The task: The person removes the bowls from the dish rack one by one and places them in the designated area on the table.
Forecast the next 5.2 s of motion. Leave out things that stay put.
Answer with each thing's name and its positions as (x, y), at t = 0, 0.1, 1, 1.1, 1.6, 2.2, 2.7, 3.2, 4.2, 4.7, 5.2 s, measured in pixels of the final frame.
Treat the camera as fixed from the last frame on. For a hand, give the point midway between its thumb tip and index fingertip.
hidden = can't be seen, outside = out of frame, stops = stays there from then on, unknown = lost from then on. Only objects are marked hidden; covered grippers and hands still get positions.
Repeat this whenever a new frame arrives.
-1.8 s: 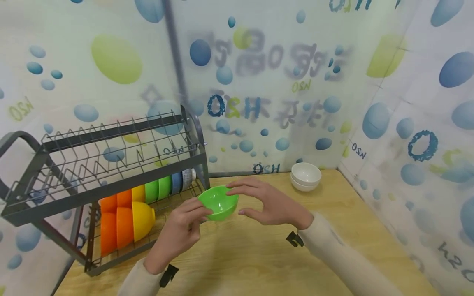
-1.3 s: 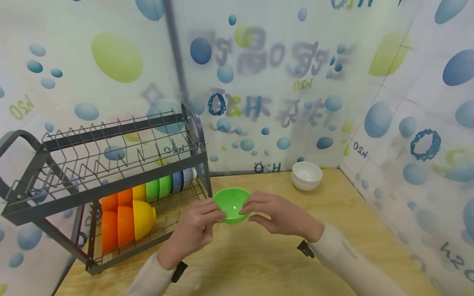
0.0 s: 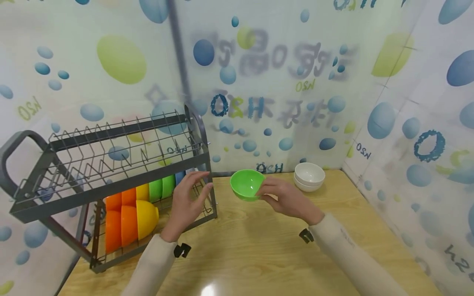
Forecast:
green plastic bowl: (247, 185) (250, 182) (270, 174) (272, 175) (277, 181) stops
left hand: (206, 180) (204, 176) (207, 166) (207, 167) (208, 168) (207, 168) (207, 168) (207, 168) (205, 174) (169, 186) (140, 195)
right hand: (255, 199) (256, 197) (271, 186) (272, 186) (276, 191) (277, 191) (269, 190) (256, 185) (214, 169) (201, 163) (200, 164)

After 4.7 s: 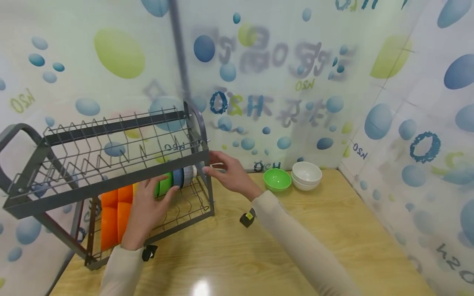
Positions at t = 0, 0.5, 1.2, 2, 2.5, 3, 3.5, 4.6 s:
yellow plastic bowl: (145, 216) (145, 216) (146, 214) (147, 210) (154, 201) (166, 195) (177, 195) (201, 197)
left hand: (168, 183) (138, 192) (133, 209) (130, 208) (138, 203) (148, 202) (159, 203) (179, 210)
right hand: (201, 161) (200, 162) (200, 161) (201, 161) (201, 161) (200, 161) (201, 161) (210, 168)

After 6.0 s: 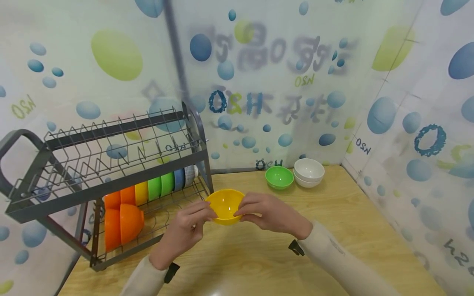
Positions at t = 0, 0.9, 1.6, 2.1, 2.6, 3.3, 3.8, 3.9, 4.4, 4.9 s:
yellow plastic bowl: (226, 206) (232, 195) (238, 183) (243, 177) (245, 181) stops
left hand: (208, 219) (212, 197) (203, 173) (207, 169) stops
right hand: (235, 220) (239, 209) (242, 195) (243, 188) (245, 192) (246, 194) (245, 196) (245, 197) (240, 191) (227, 181)

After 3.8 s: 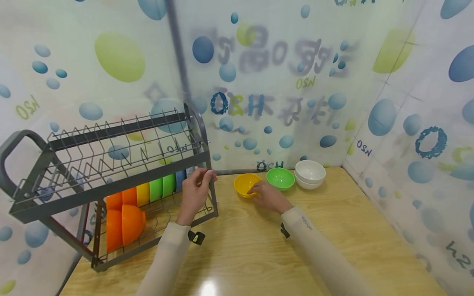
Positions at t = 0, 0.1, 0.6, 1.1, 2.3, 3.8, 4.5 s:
left hand: (209, 173) (210, 173) (210, 173) (209, 173) (179, 180) (119, 217) (114, 217)
right hand: (247, 197) (246, 198) (241, 192) (228, 183) (202, 158) stops

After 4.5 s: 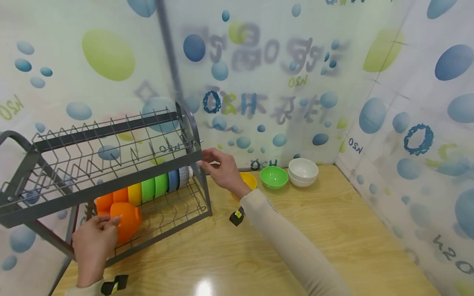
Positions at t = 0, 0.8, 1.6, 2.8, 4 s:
orange plastic bowl: (127, 220) (140, 206) (158, 203) (203, 201) (225, 205)
left hand: (105, 219) (122, 211) (141, 211) (185, 214) (208, 217)
right hand: (194, 159) (195, 159) (195, 159) (211, 176) (233, 220)

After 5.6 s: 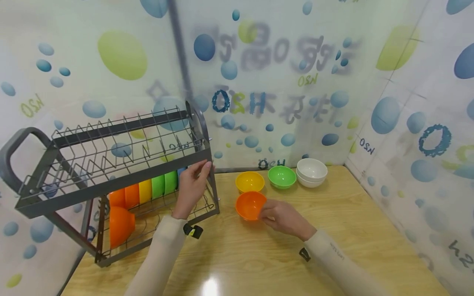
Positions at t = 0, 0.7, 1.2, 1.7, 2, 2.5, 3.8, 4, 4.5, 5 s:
left hand: (206, 162) (206, 162) (206, 162) (206, 163) (206, 163) (206, 164) (157, 184) (140, 187) (106, 212) (104, 218)
right hand: (255, 220) (257, 224) (256, 223) (252, 215) (243, 204) (227, 188) (201, 157) stops

